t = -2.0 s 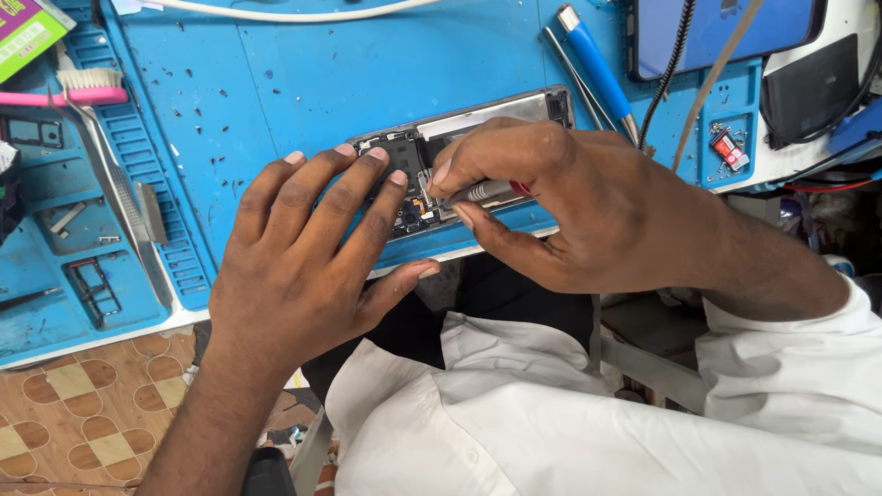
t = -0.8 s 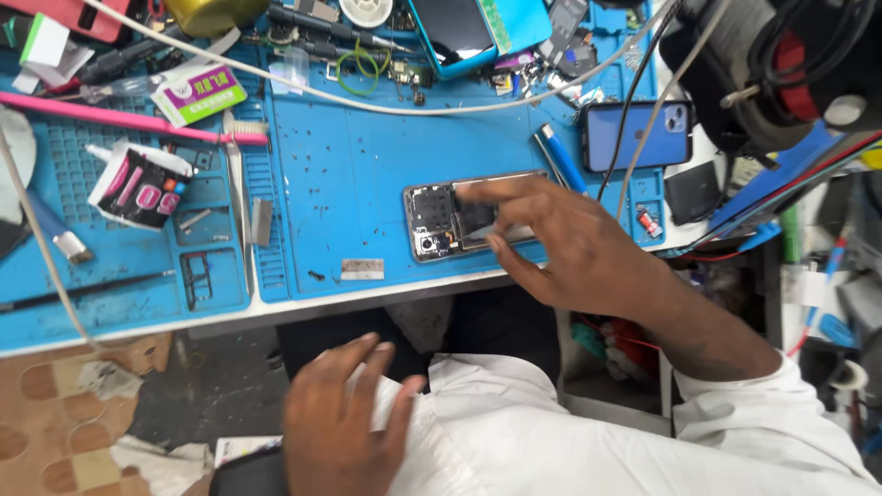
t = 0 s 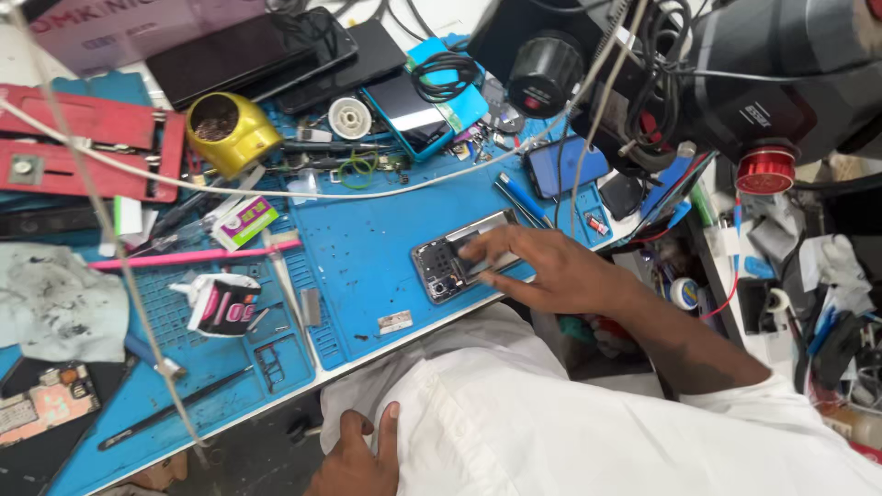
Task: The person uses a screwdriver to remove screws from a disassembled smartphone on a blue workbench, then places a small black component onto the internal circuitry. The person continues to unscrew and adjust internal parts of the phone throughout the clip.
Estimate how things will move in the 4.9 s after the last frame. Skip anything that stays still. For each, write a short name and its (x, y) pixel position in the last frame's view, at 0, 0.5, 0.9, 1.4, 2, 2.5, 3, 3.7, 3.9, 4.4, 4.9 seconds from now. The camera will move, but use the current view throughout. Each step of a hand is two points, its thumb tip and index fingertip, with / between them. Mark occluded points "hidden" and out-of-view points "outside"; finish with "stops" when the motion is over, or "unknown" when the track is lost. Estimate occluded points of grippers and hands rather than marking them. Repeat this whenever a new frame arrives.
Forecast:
silver precision screwdriver with red cap: hidden hidden (478, 267) (470, 269) (466, 267) (461, 263) (463, 241) (472, 241) (475, 243) (483, 260) (483, 263)
disassembled smartphone: (469, 255) (469, 255) (469, 255) (469, 255) (469, 255) (469, 255) (448, 255) (447, 250) (448, 249) (452, 245) (455, 242)
left hand: (393, 410)/(364, 431) (392, 413)/(363, 424) (391, 408)/(373, 402) (383, 377)/(370, 368) (370, 375)/(355, 367) (392, 365)/(379, 351) (418, 310)/(403, 287) (420, 307)/(409, 281) (421, 305)/(410, 281) (424, 307)/(413, 282) (427, 308)/(417, 281)
right hand: (487, 281)/(483, 258) (471, 283)/(467, 266) (469, 285)/(463, 258) (460, 289)/(454, 266) (459, 289)/(455, 257) (452, 281)/(448, 254) (456, 253)/(462, 221) (460, 249)/(475, 218) (464, 250)/(479, 220) (472, 266)/(490, 241) (476, 268)/(497, 245)

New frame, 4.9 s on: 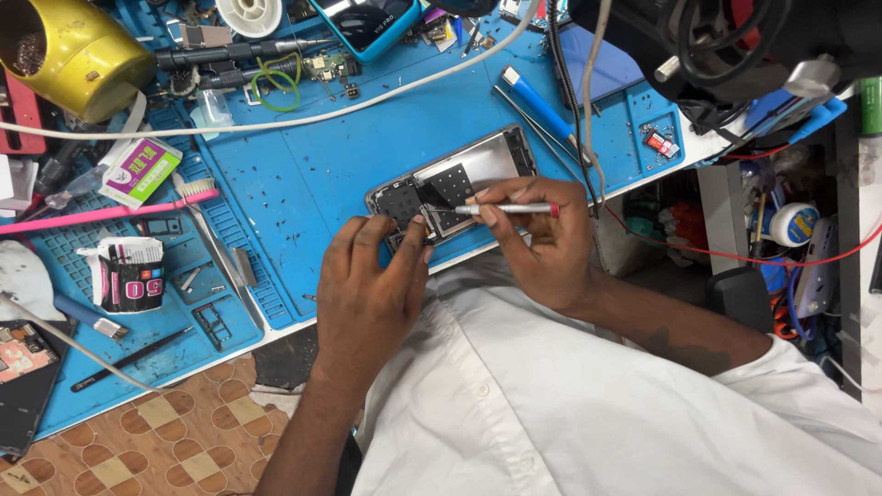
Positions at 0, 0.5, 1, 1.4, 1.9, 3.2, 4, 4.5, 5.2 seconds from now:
silver precision screwdriver with red cap: (499, 208) (476, 219) (472, 219) (448, 223) (453, 226) (418, 214) (478, 205) (490, 193) (492, 195)
left hand: (427, 255)/(416, 223) (443, 258)/(418, 219) (446, 263)/(416, 220) (440, 256)/(411, 201) (430, 245)/(409, 204) (433, 253)/(404, 221) (431, 253)/(418, 222) (429, 250)/(414, 216) (435, 239)/(411, 223)
right hand: (492, 213)/(520, 187) (475, 228)/(501, 213) (469, 226)/(499, 211) (461, 233)/(485, 218) (463, 229)/(485, 215) (451, 225)/(446, 199) (484, 204)/(504, 174) (490, 187)/(517, 162) (500, 189)/(530, 165)

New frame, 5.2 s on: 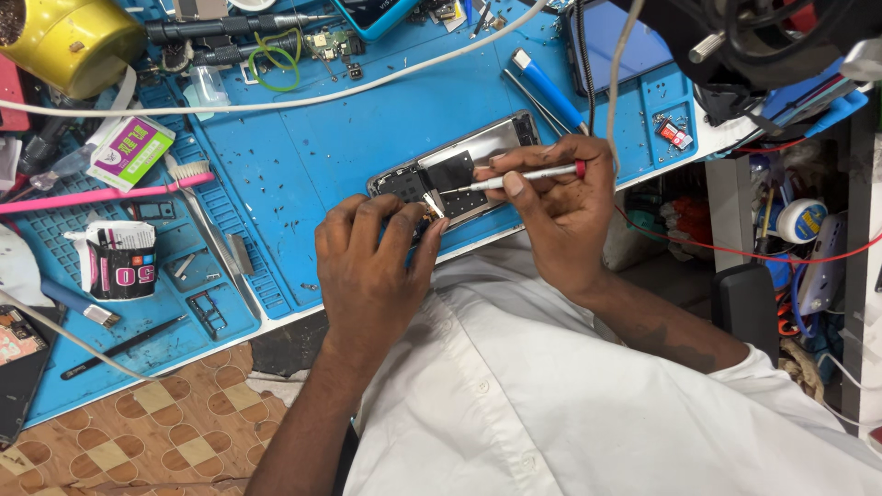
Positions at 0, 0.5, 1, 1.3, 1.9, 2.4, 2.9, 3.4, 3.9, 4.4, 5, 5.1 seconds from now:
silver precision screwdriver with red cap: (513, 179) (502, 165) (510, 156) (518, 156) stops
small thin metal bracket: (434, 204) (437, 199) (439, 202) (440, 201) (445, 225) (450, 207) (438, 220) (423, 236) (405, 255) (397, 258) (403, 261) (406, 257)
left hand: (443, 227)/(419, 209) (452, 214)/(417, 187) (430, 222)/(417, 187) (405, 229)/(419, 186) (387, 223)/(404, 203) (338, 216)/(345, 211) (353, 217)/(363, 213) (408, 251)/(397, 221) (409, 269)/(388, 254) (397, 271)/(383, 255) (400, 270)/(386, 254) (397, 261)/(382, 249)
right hand: (513, 176)/(545, 150) (516, 172)/(541, 159) (515, 180)/(532, 169) (458, 219)/(468, 198) (444, 227)/(451, 213) (456, 205)/(455, 183) (449, 210)/(459, 193) (435, 235)/(446, 218) (412, 259)/(418, 242) (420, 266)/(419, 252) (427, 266)/(422, 246) (428, 262)/(428, 248)

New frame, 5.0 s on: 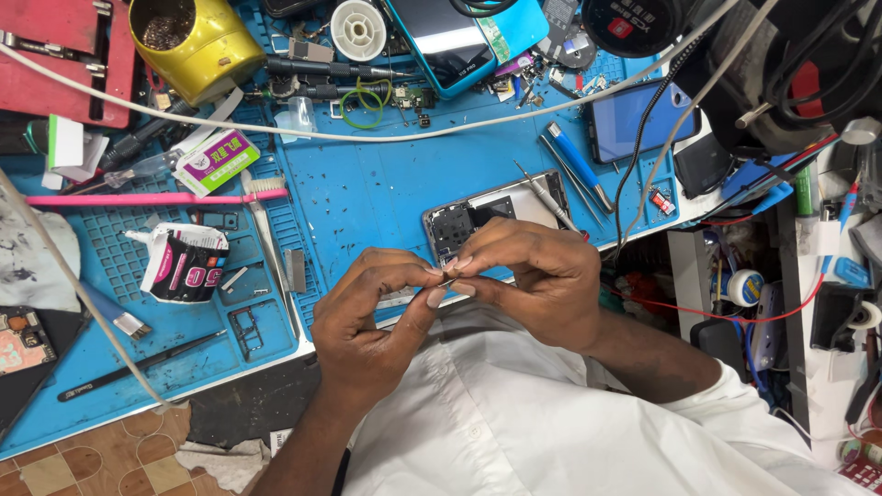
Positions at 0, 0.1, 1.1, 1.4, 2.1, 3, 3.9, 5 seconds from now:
small thin metal bracket: (446, 281) (451, 277) (479, 241) (477, 246) (473, 249) (465, 249) (462, 278) (465, 244)
left hand: (439, 291)/(430, 275) (436, 283)/(427, 270) (402, 250)/(403, 231) (457, 281)/(453, 252) (469, 289)/(457, 250) (443, 286)/(455, 255) (459, 283)/(457, 263) (445, 271)/(440, 257)
right hand: (463, 288)/(468, 267) (467, 284)/(476, 268) (496, 252)/(494, 235) (494, 250)/(498, 234) (490, 255)/(496, 238) (476, 278)/(474, 259) (467, 301)/(469, 285) (473, 247)/(468, 231)

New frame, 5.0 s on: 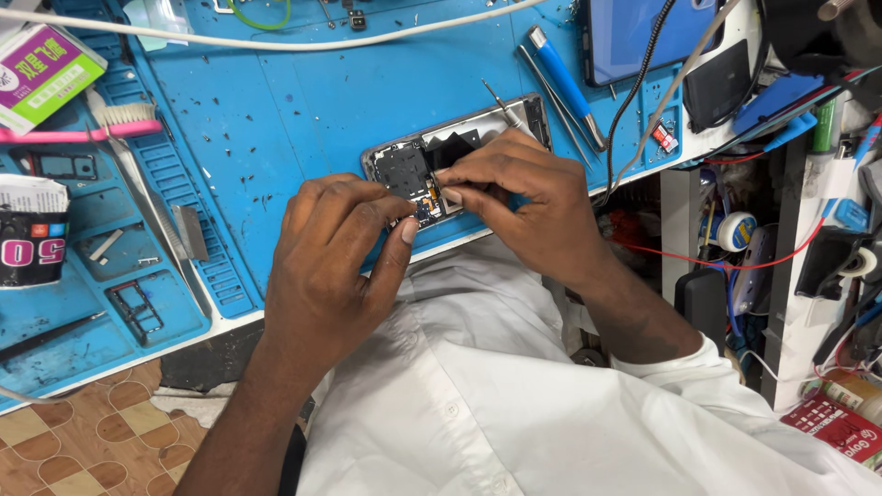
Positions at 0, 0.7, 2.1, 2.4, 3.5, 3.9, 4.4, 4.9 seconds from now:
silver precision screwdriver with red cap: (514, 121) (514, 121) (514, 121) (514, 121) (514, 121) (514, 121) (524, 170) (510, 207)
left hand: (412, 225)/(405, 208) (412, 226)/(404, 209) (412, 226)/(404, 209) (412, 226)/(404, 208) (415, 226)/(408, 210) (422, 231)/(419, 202) (435, 236)/(425, 188) (430, 241)/(424, 193)
right hand: (449, 194)/(444, 173) (444, 198)/(436, 179) (435, 195)/(431, 173) (442, 205)/(431, 171) (445, 215)/(429, 181) (466, 218)/(458, 185) (518, 170)/(530, 142) (494, 171)/(524, 162)

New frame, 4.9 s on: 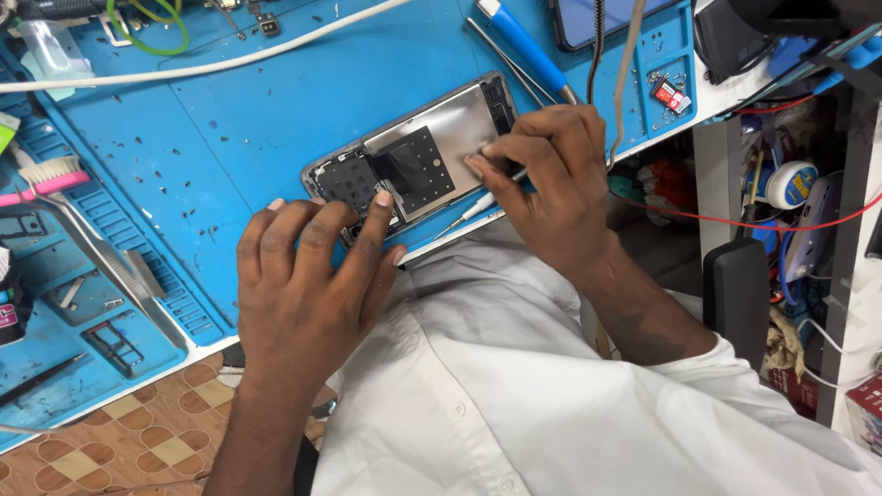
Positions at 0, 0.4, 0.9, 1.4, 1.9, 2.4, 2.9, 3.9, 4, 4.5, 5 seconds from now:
silver precision screwdriver with red cap: (487, 201) (486, 208) (538, 182) (535, 176) (472, 216) (467, 224) (464, 228) (476, 226) (472, 228) (466, 231) (464, 229)
right hand: (466, 163)/(494, 151) (471, 191)/(511, 180) (512, 199)/(533, 192) (548, 204)/(515, 194) (460, 237)/(448, 199) (448, 240)/(435, 213) (443, 245)/(431, 219) (461, 242)/(445, 224) (459, 243)/(444, 226) (453, 247)/(443, 226) (446, 245)/(436, 223)

